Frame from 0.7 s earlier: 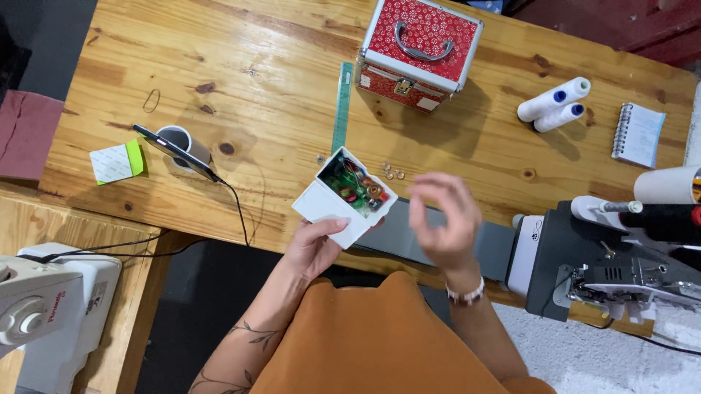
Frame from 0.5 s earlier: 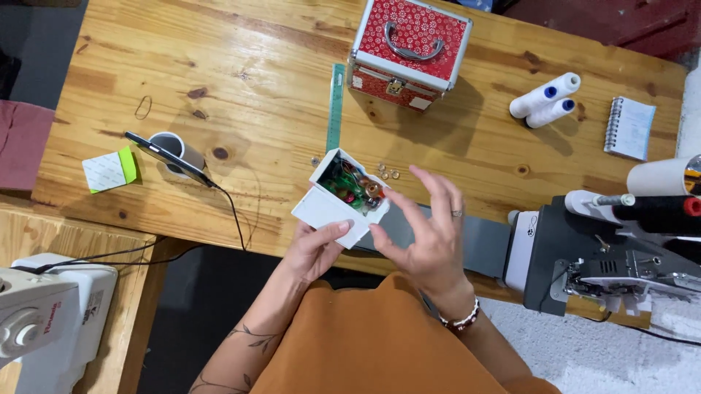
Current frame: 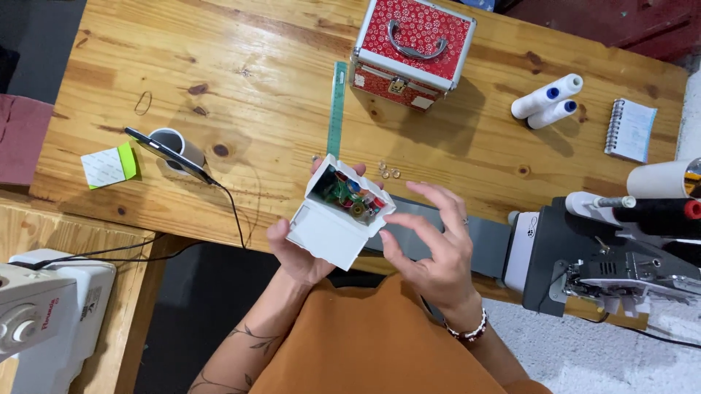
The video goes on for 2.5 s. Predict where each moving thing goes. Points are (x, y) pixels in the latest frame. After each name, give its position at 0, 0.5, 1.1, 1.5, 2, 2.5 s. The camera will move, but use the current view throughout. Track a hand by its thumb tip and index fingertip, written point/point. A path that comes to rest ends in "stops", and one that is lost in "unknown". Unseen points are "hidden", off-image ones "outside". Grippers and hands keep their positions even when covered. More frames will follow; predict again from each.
small white box of colorful bobbins: (341, 211) (353, 212) (354, 215) (348, 213) (358, 209) (341, 204)
left hand: (281, 220)/(321, 153) (326, 236)/(332, 170) (326, 230)/(337, 165) (309, 221)/(334, 159) (339, 231)/(334, 169) (299, 200)/(337, 153)
right hand: (384, 231)/(387, 221) (382, 216)/(381, 206) (383, 218)/(384, 215) (393, 211)/(382, 204) (382, 205)/(385, 199) (425, 163)/(431, 152)

